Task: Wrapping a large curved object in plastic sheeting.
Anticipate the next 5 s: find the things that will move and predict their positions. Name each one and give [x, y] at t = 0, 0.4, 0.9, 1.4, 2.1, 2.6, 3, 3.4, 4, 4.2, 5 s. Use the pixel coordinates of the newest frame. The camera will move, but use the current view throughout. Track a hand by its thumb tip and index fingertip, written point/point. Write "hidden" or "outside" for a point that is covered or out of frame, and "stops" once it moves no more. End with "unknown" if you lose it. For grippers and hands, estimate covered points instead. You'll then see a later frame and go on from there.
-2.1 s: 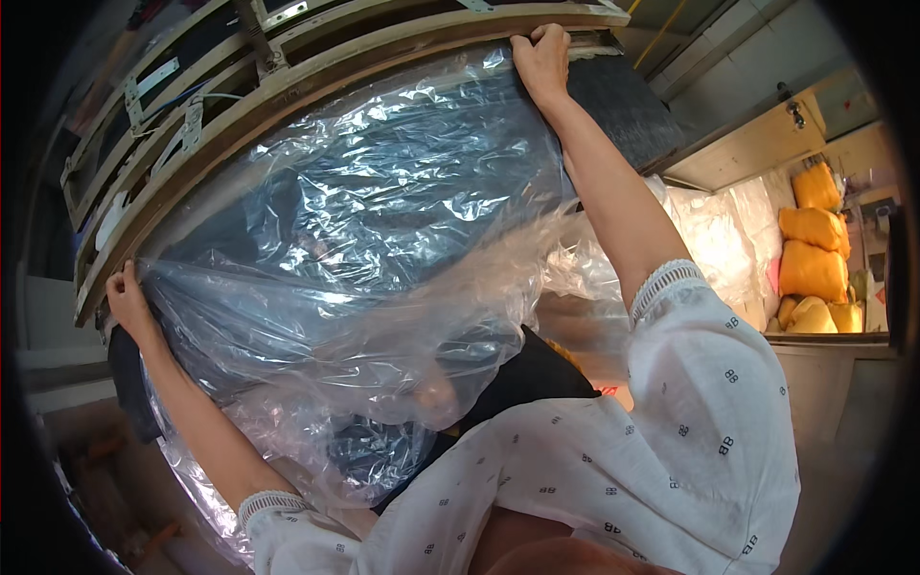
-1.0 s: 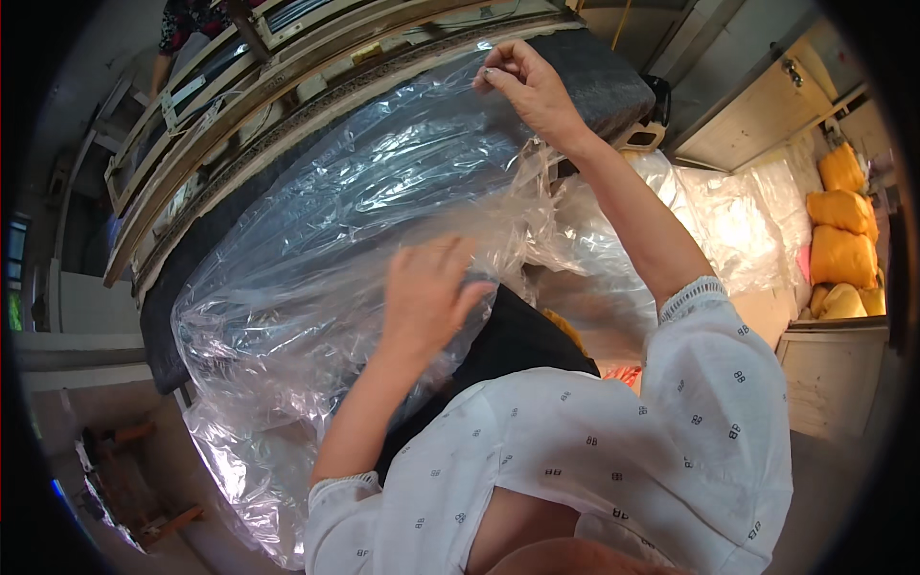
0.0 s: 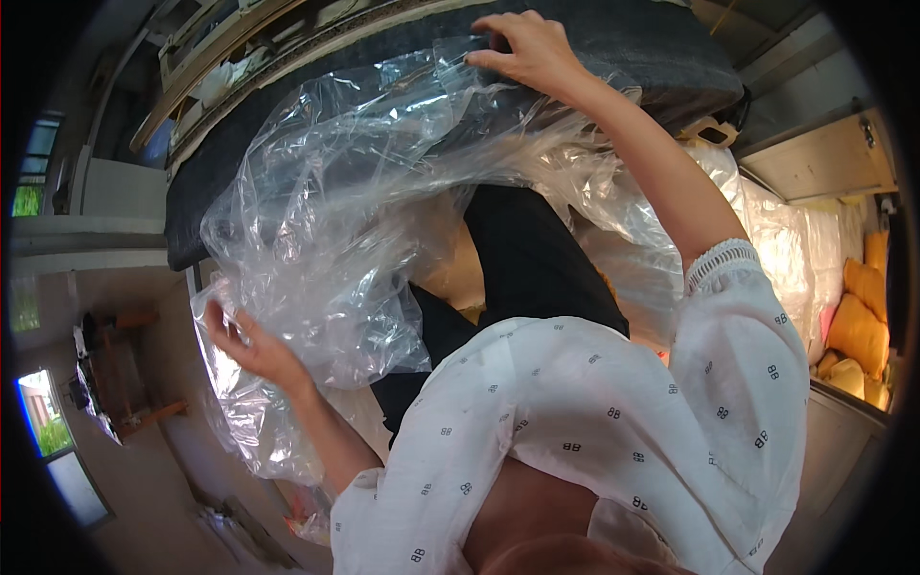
large clear plastic sheet: [345, 208] [402, 197] [449, 152] [459, 171] [472, 124] [511, 105] [518, 122] [516, 125] [581, 134] [678, 174] [457, 193]
left hand: [237, 314]/[212, 304] [458, 53]/[458, 20] [478, 7]/[489, 3] [176, 147]/[171, 146] [151, 234]/[149, 241] [247, 151]/[235, 151] [253, 132]/[232, 127] [242, 140]/[225, 136] [252, 122]/[233, 116] [522, 124]/[520, 76] [234, 133]/[210, 108]
right hand: [475, 53]/[486, 19] [501, 62]/[504, 48] [534, 92]/[534, 86] [747, 214]/[748, 207] [664, 37]/[669, 15] [662, 24]/[684, 19] [713, 111]/[713, 116] [657, 189]/[664, 204] [741, 217]/[738, 211] [708, 205]/[706, 200] [485, 381]/[474, 388]

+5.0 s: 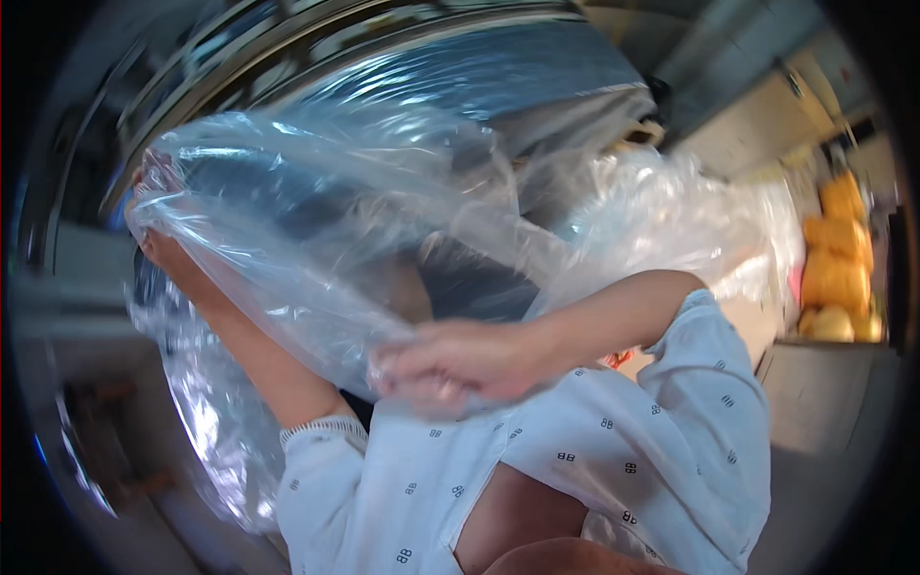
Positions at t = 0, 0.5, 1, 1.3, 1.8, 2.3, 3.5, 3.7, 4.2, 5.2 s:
large clear plastic sheet: [359, 230] [284, 332] [267, 323] [250, 319] [238, 315] [252, 298] [379, 208] [384, 194] [399, 225] [355, 233]
left hand: [192, 204]/[172, 184] [246, 422]/[233, 406] [188, 270]/[177, 280] [165, 271]/[166, 267] [150, 279]/[149, 280] [137, 286]/[136, 289] [125, 306]/[122, 309] [119, 327]/[117, 330] [94, 377]/[96, 383] [128, 275]/[129, 277]
right hand: [402, 376]/[397, 386] [281, 235]/[256, 215] [294, 236]/[257, 211] [277, 234]/[246, 196] [244, 266]/[248, 264] [285, 193]/[299, 195] [634, 23]/[643, 12] [585, 16]/[600, 1] [522, 87]/[513, 65] [572, 15]/[577, 10]

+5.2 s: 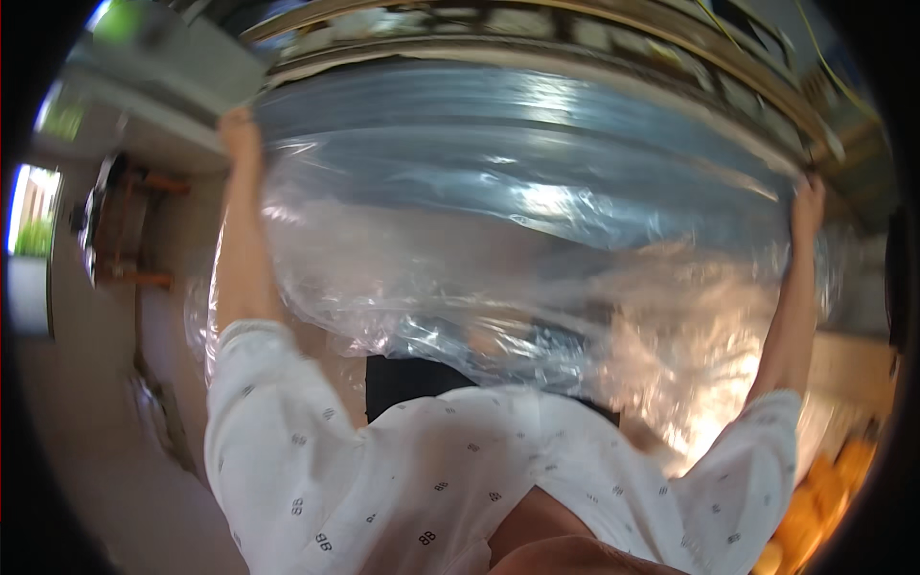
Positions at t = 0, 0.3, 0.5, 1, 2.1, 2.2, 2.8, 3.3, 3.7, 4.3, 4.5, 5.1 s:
large clear plastic sheet: [510, 237] [513, 226] [534, 213] [545, 210] [654, 254] [653, 256] [592, 281] [569, 273] [539, 213] [542, 203] [543, 206] [537, 230]
left hand: [233, 108]/[233, 109] [268, 81]/[268, 81] [281, 64]/[280, 67] [253, 76]/[257, 83] [536, 108]/[530, 99] [551, 117]/[543, 111] [241, 245]/[236, 248] [244, 270]/[249, 269] [312, 66]/[314, 66] [337, 44]/[322, 54] [334, 46]/[324, 55] [350, 93]/[337, 84]
right hand: [806, 174]/[810, 170] [804, 174]/[806, 174] [806, 168]/[808, 168] [805, 162]/[810, 175] [775, 216]/[790, 199] [777, 215]/[790, 196] [711, 220]/[726, 178] [757, 144]/[750, 139] [755, 126]/[758, 126] [760, 128]/[776, 137] [769, 129]/[782, 142] [779, 178]/[782, 174]

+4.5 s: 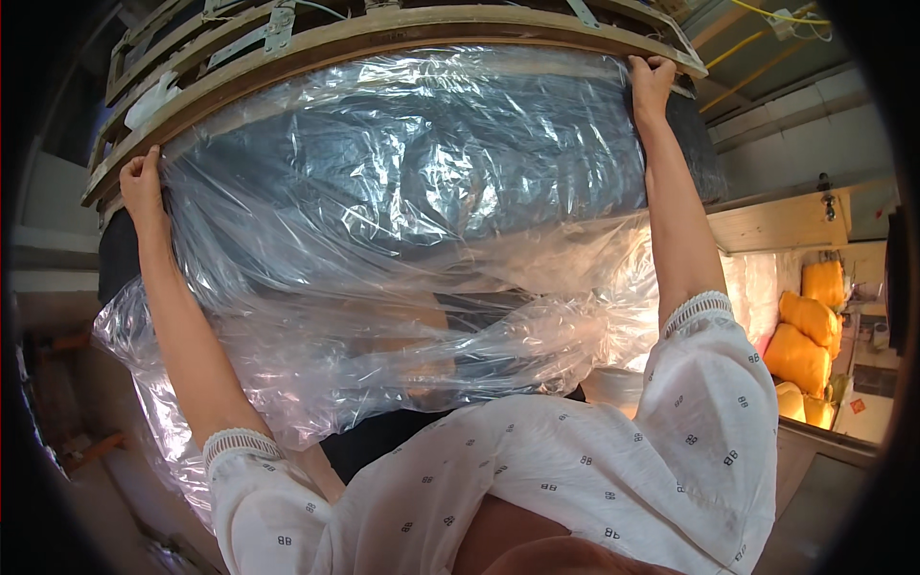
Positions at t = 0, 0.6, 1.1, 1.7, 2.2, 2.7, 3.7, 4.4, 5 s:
large clear plastic sheet: [417, 230] [420, 262] [289, 296] [319, 346] [280, 392] [383, 326] [456, 411] [466, 418] [425, 273]
left hand: [154, 146]/[149, 158] [181, 198]/[167, 191] [430, 108]/[417, 71] [217, 368]/[208, 366] [187, 453]/[179, 445] [466, 450]/[462, 447] [356, 375]/[332, 371] [391, 359]/[388, 319] [353, 108]/[345, 108]
right hand: [633, 54]/[650, 62] [658, 101]/[659, 94] [525, 209]/[496, 165] [505, 125]/[488, 89] [363, 354]/[340, 333] [564, 309]/[513, 200] [514, 350]/[479, 353] [491, 363]/[461, 334] [483, 66]/[487, 67]

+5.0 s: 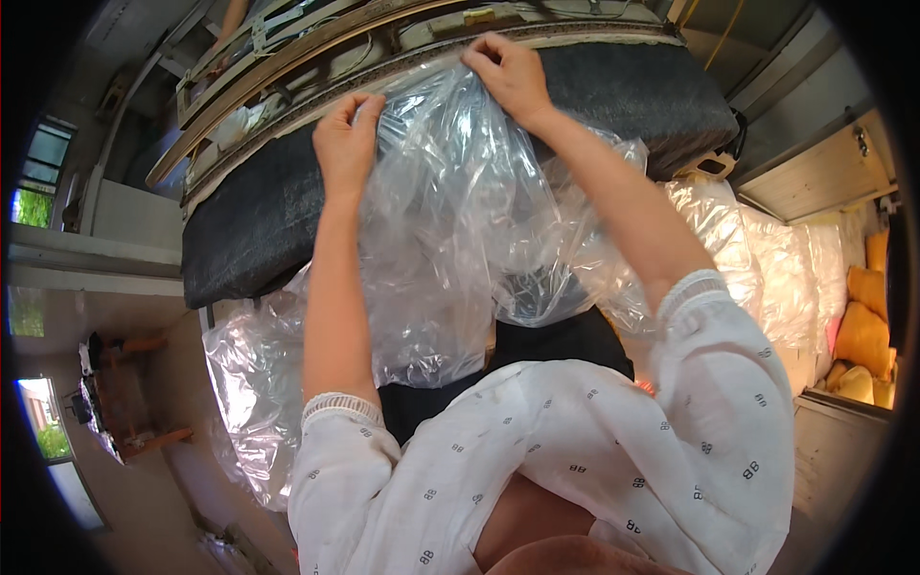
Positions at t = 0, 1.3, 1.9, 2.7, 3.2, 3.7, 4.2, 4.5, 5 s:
large clear plastic sheet: [453, 223] [453, 190] [439, 224] [480, 288] [441, 308] [456, 288] [579, 188] [547, 213] [451, 236]
left hand: [377, 101]/[374, 103] [389, 64]/[380, 73] [325, 138]/[340, 142] [488, 177]/[470, 161] [335, 210]/[332, 198] [152, 251]/[149, 248] [185, 259]/[184, 263] [178, 264]/[175, 268] [190, 230]/[190, 234]
right hand: [469, 55]/[475, 56] [505, 15]/[515, 27] [469, 93]/[462, 93] [484, 184]/[496, 166] [498, 284]/[496, 269] [694, 333]/[694, 328] unknown

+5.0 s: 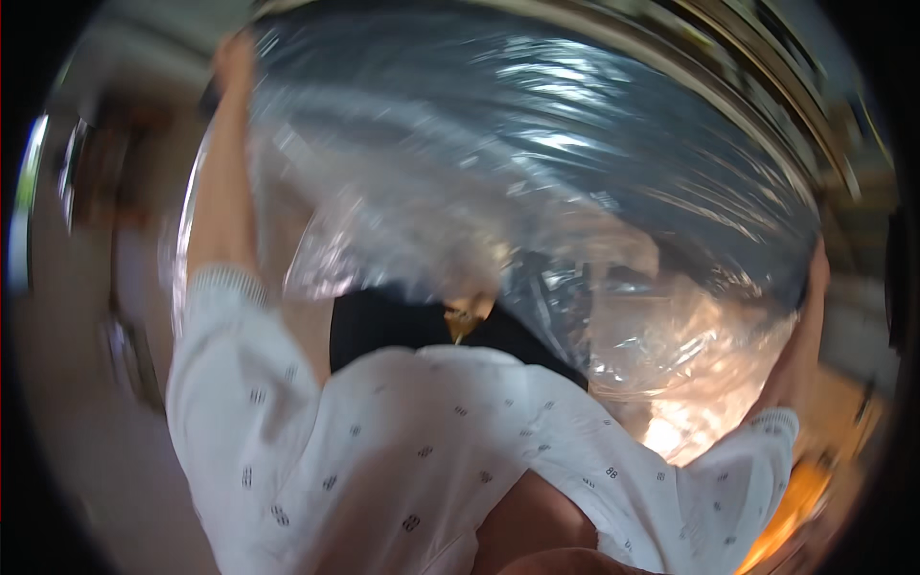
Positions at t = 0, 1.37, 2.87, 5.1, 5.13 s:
large clear plastic sheet: [503, 201] [495, 195] [574, 221] [580, 181] [572, 181]
left hand: [230, 43]/[228, 47] [226, 36]/[225, 39] [185, 83]/[181, 84] [234, 19]/[235, 26] [244, 18]/[244, 25]
right hand: [811, 233]/[813, 231] [618, 303]/[630, 289] [779, 188]/[781, 191] [812, 177]/[803, 184] [807, 173]/[798, 185]

